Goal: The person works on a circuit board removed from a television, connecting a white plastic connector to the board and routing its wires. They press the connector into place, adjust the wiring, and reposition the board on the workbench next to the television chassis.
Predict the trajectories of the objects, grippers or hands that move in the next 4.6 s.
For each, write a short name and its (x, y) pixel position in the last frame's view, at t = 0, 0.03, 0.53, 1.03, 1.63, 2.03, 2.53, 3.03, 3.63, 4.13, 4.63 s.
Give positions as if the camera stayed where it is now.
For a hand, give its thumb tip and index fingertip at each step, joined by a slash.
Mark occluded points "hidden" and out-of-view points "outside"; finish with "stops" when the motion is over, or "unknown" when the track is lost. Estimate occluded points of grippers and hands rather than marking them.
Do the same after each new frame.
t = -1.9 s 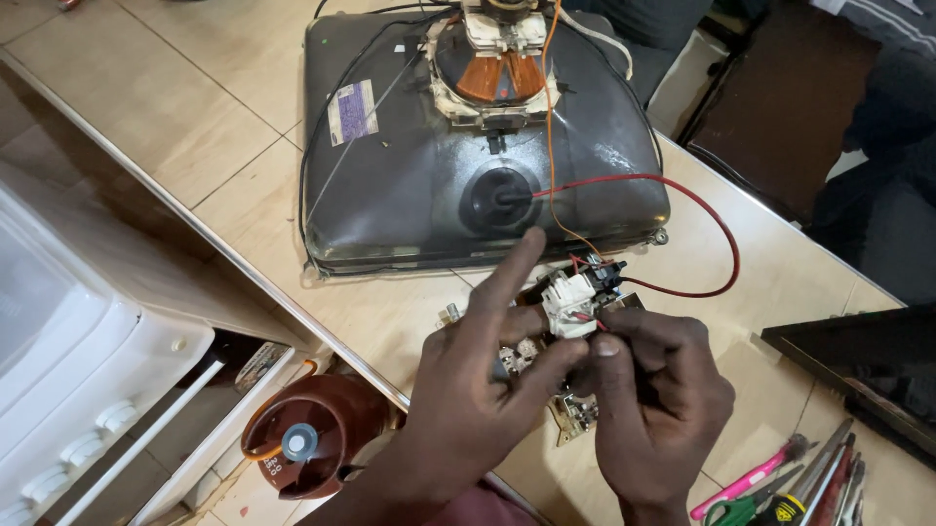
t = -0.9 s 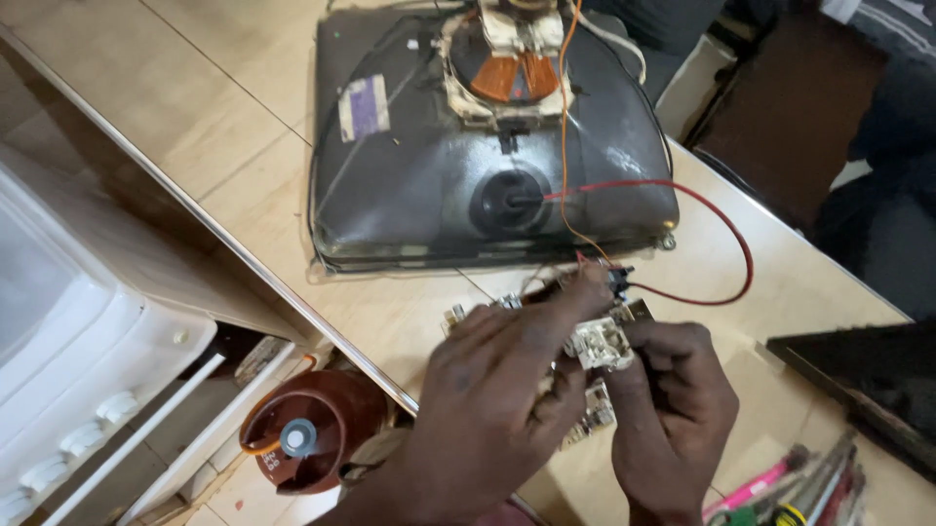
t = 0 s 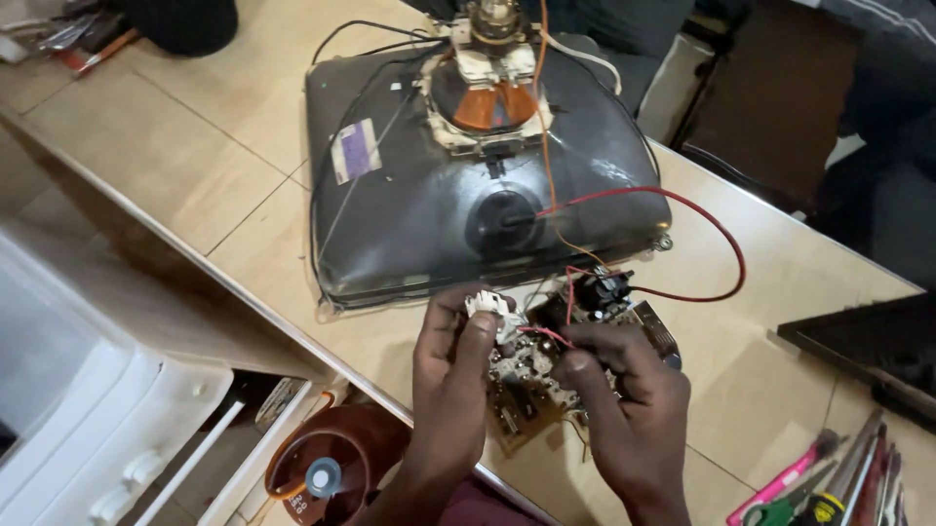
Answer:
white plastic connector: (493, 313) (491, 310) (442, 333) hidden hidden hidden (436, 332) stops
thin red wire: (567, 314) (567, 314) (618, 307) (628, 292) (687, 328) (679, 333) (662, 356) (617, 344) (671, 355) (700, 360) (708, 349)
left hand: (487, 319)/(485, 294) (490, 318)/(486, 292) (452, 340)/(447, 325) (592, 381)/(595, 355) (707, 440)/(686, 448) (698, 464)/(701, 474) (781, 504)/(766, 497) (730, 485)/(716, 492) (775, 510)/(756, 508) outside/(777, 517) (742, 481)/(742, 468)
right hand: (574, 353)/(567, 334) (574, 353)/(566, 330) (657, 376)/(639, 368) (680, 395)/(659, 393) outside outside/(824, 523) (779, 484)/(774, 496) (736, 455)/(708, 476) (771, 512)/(764, 511) outside (812, 500)/(792, 498)

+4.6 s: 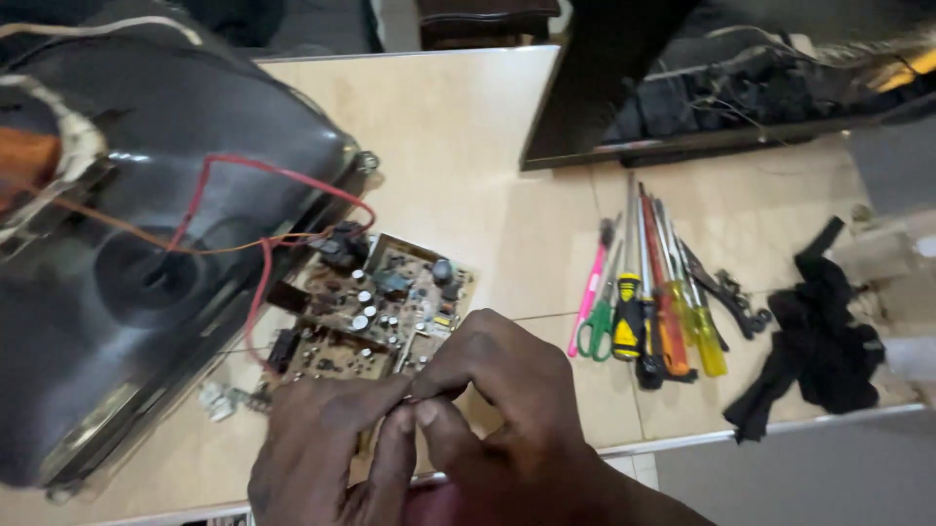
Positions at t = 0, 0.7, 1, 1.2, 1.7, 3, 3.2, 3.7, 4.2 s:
thin red wire: (252, 324) (308, 320) (358, 316) (297, 318) (346, 308) (160, 366) (130, 359) (111, 330) (88, 339)
left hand: (397, 406)/(410, 383) (469, 403)/(475, 379) (497, 383)/(504, 369) (455, 397)/(450, 393) (467, 376)/(484, 353) (151, 449)/(166, 433) (125, 431)/(141, 417) (79, 406)/(114, 396) (57, 399)/(95, 382)
right hand: (428, 394)/(421, 401) (520, 391)/(527, 394) (556, 382)/(552, 381) (579, 395)/(568, 389) (627, 372)/(625, 372) (245, 406)/(270, 396) (219, 402)/(245, 395) (205, 395)/(228, 385) (165, 382)/(191, 382)

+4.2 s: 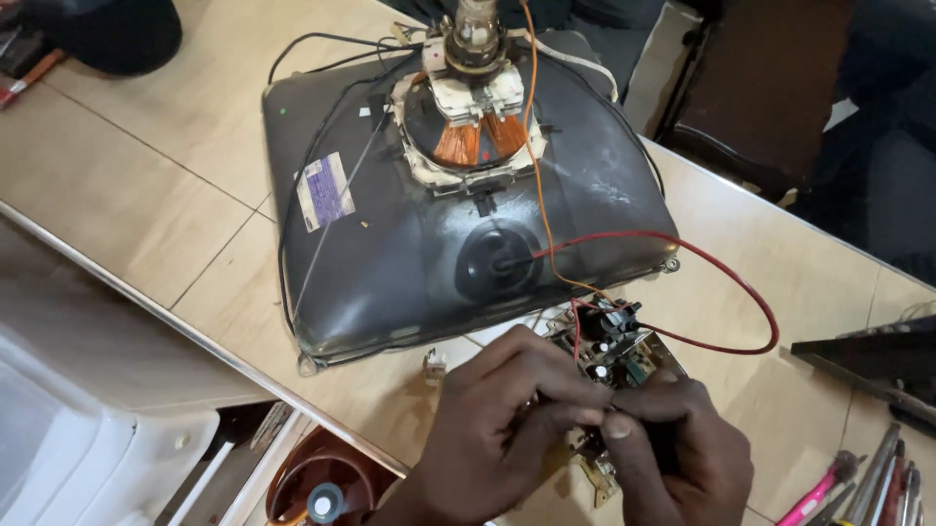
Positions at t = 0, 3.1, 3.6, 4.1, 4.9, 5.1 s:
white plastic connector: (434, 364) (434, 364) (434, 364) (486, 412) (503, 398) (501, 403)
thin red wire: (578, 343) hidden hidden hidden (548, 367) (543, 367)
left hand: (585, 398)/(598, 395) (471, 250)/(444, 222) (446, 355)/(415, 341) (503, 440)/(477, 372) (499, 415)/(491, 374) (487, 413)/(483, 377)

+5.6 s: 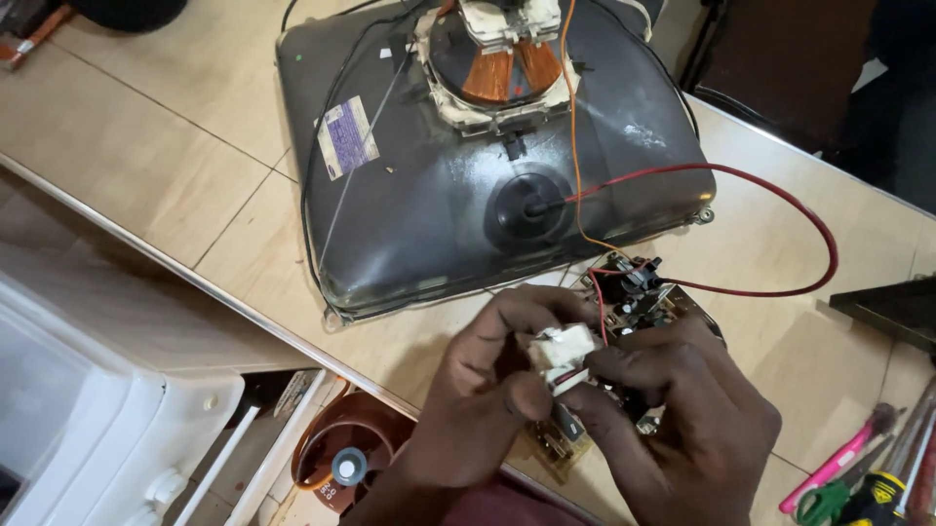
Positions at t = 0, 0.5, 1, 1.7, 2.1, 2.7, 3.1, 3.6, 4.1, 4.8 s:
white plastic connector: (563, 358) (590, 325) (595, 352) (605, 353) (611, 356) (654, 353) (659, 358) (670, 364) (661, 364) (621, 349)
thin red wire: (601, 314) (611, 294) (617, 299) (612, 291) (609, 291) (598, 281) (595, 280) (599, 279) (606, 290) (619, 296)
left hand: (551, 383)/(560, 328) (574, 353)/(575, 303) (591, 394)/(582, 339) (605, 387)/(586, 317) (609, 376)/(609, 325) (609, 353)/(621, 326) (625, 362)/(626, 323) (635, 373)/(634, 325) (631, 360)/(621, 347) (618, 374)/(618, 322)
right hand: (570, 371)/(599, 367) (609, 359)/(644, 356) (607, 368)/(634, 333) (624, 354)/(618, 317) (625, 372)/(628, 330) (671, 373)/(700, 357) (683, 373)/(706, 362) (707, 376)/(717, 356) (677, 385)/(699, 383) (633, 367)/(662, 312)

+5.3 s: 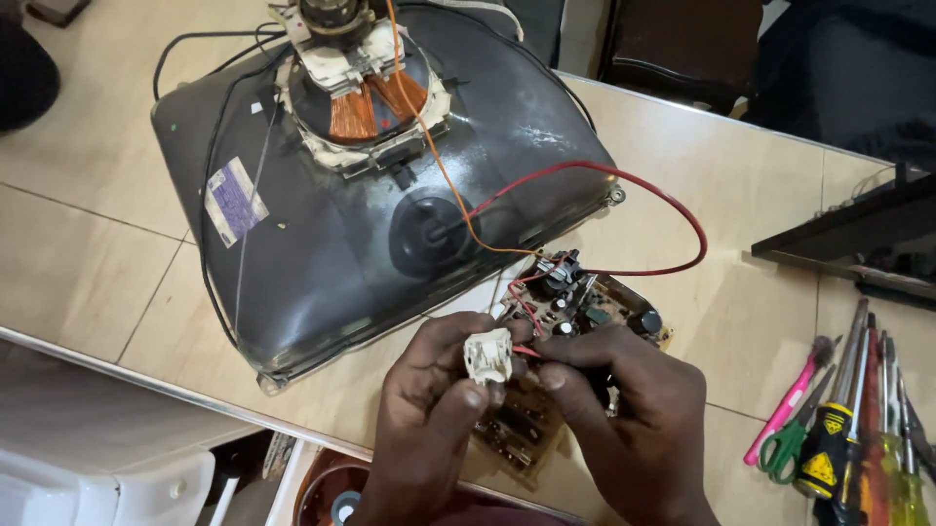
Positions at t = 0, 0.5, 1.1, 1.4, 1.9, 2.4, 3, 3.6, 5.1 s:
white plastic connector: (488, 355) (514, 357) (531, 361) (540, 351) (529, 332) (539, 322) (494, 282) (653, 299) (653, 299)
thin red wire: (528, 314) (522, 303) (524, 303) (522, 295) hidden hidden (527, 322) (531, 346) (531, 346)
left hand: (489, 386)/(493, 328) (522, 391)/(501, 341) (522, 402)/(504, 345) (512, 390)/(503, 333) (475, 381)/(466, 339) (469, 387)/(454, 352) (431, 342)/(435, 290) outside outside
right hand: (549, 365)/(544, 356) (532, 373)/(535, 320) (544, 378)/(548, 332) (542, 387)/(535, 325) (510, 373)/(501, 320) (498, 366)/(491, 334) (515, 103)/(504, 1) outside outside

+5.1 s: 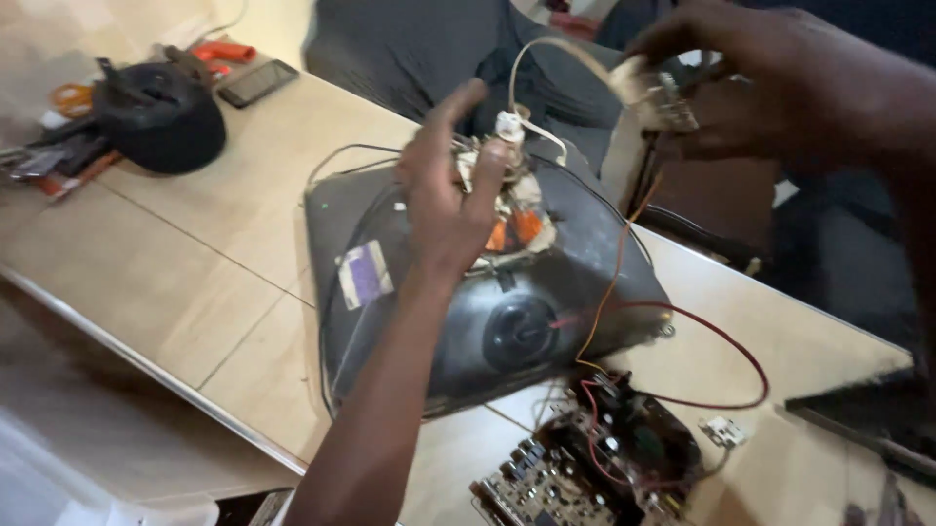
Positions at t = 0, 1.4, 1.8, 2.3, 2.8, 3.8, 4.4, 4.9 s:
white plastic connector: (722, 432) (722, 432) (722, 432) (722, 432) (722, 432) (759, 491) (752, 512) (703, 502)
small CRT neck board with white socket: (657, 96) (921, 483) outside outside (631, 463) (592, 438) (534, 420) (629, 440)
thin red wire: (597, 460) (597, 460) (597, 460) (597, 460) (597, 460) (655, 497) (623, 484) (610, 420)
left hand: (499, 144)/(486, 90) (639, 487)/(592, 394) outside/(622, 490) outside/(623, 486) (657, 470)/(631, 410) (605, 442)/(576, 403) (529, 437)/(514, 427) outside/(707, 491)
right hand: (679, 156)/(645, 62) outside/(914, 478) outside/(704, 464) outside/(659, 504) (769, 490)/(767, 422) (800, 511)/(752, 464) outside/(743, 481) outside/(706, 485)

